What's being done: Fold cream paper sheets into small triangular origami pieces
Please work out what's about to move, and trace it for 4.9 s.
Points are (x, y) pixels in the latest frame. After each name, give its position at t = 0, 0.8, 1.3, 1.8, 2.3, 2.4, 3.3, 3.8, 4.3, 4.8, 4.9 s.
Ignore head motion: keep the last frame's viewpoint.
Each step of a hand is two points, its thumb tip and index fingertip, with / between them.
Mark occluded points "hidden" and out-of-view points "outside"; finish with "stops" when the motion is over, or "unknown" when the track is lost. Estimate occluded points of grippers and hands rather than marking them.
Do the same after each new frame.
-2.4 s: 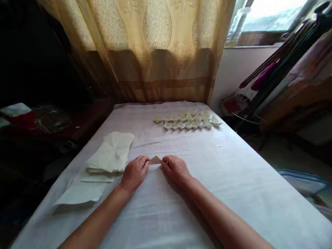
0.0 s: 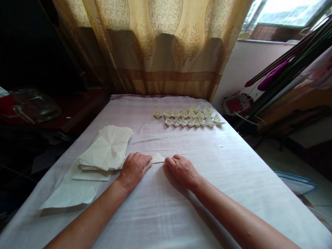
right hand: (171, 162)/(169, 168) (165, 160)/(163, 161) (167, 159)/(164, 161) (167, 160)/(161, 159) (167, 160)/(161, 156) (167, 159)/(163, 157) (167, 157)/(164, 155) (168, 157)/(165, 157) (168, 156)/(166, 154) (169, 156)/(165, 157) (168, 158)/(164, 158)

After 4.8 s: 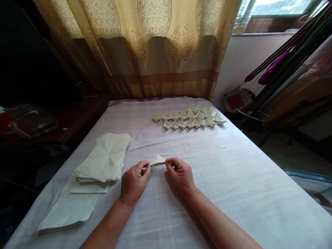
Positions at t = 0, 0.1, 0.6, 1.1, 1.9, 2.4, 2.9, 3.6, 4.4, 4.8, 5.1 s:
small folded cream origami paper: (158, 160) (157, 161) (156, 164) (156, 165) (158, 164) (159, 168) (158, 172) stops
left hand: (148, 167)/(149, 165) (147, 168)/(149, 164) (150, 167)/(151, 168) (153, 167)/(156, 167) (154, 168)/(155, 164) (153, 170)/(156, 162) (149, 173)/(156, 168) (149, 175)/(155, 171) stops
right hand: (168, 163)/(165, 163) (168, 164)/(164, 165) (166, 166)/(162, 168) (161, 167)/(159, 169) (163, 167)/(161, 164) (165, 167)/(161, 168) (165, 169)/(160, 168) (165, 174)/(158, 171) (165, 176)/(158, 172) (163, 174)/(157, 168) (162, 173)/(156, 169)

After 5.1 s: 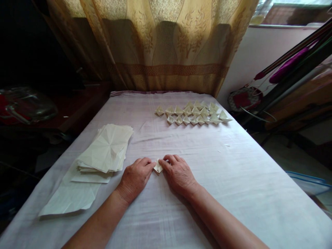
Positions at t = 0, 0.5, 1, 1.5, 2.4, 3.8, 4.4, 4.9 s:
left hand: (151, 169)/(156, 165) (150, 170)/(156, 165) (147, 171)/(156, 164) (148, 176)/(158, 171) (151, 172)/(158, 170) (148, 172)/(159, 169) (148, 176)/(157, 174) (149, 176)/(159, 173)
right hand: (163, 167)/(158, 162) (162, 167)/(157, 162) (168, 175)/(159, 168) (166, 176)/(158, 170) (164, 177)/(155, 169) (166, 179)/(158, 168) (164, 177)/(158, 165) (159, 168)/(156, 157)

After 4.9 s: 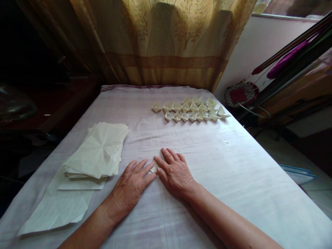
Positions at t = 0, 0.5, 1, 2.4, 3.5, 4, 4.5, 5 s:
left hand: (147, 178)/(157, 175) (145, 177)/(156, 175) (136, 177)/(149, 172) (156, 177)/(159, 172) (151, 169)/(152, 170) (150, 169)/(149, 171) (152, 167)/(150, 171) (152, 165)/(150, 169)
right hand: (157, 169)/(154, 158) (166, 178)/(162, 165) (166, 178)/(162, 165) (165, 172)/(160, 170) (165, 167)/(161, 167) (165, 167)/(164, 168) (164, 165)/(164, 168) (163, 163)/(166, 168)

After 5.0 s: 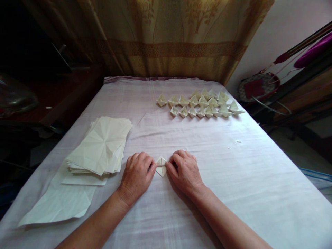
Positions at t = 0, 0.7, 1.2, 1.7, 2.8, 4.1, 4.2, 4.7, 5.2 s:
left hand: (156, 163)/(153, 167) (154, 163)/(153, 166) (154, 163)/(156, 160) (156, 173)/(165, 163) (155, 172)/(161, 159) (152, 177)/(159, 167) (151, 178)/(158, 167) (151, 173)/(154, 162) (162, 171)/(166, 161)

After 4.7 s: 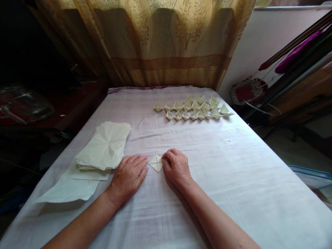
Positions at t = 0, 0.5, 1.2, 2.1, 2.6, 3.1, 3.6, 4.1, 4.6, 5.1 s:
small folded cream origami paper: (156, 163) (160, 164) (158, 164) (154, 167) (155, 165) (156, 164) (159, 157) (156, 162) (153, 171) (155, 168)
left hand: (147, 169)/(150, 160) (157, 168)/(161, 159) (152, 166)/(160, 156) (151, 161)/(157, 153) (151, 161)/(156, 151) (153, 163)/(158, 159) (155, 157)/(157, 156) (151, 163)/(154, 162) (149, 176)/(149, 175) (149, 167)/(147, 171)
right hand: (164, 159)/(162, 160) (167, 159)/(164, 160) (166, 163)/(163, 162) (158, 161)/(158, 160) (160, 162)/(159, 159) (163, 165)/(161, 163) (161, 165)/(164, 154) (164, 163)/(159, 164) (158, 175)/(154, 173) (161, 166)/(161, 171)

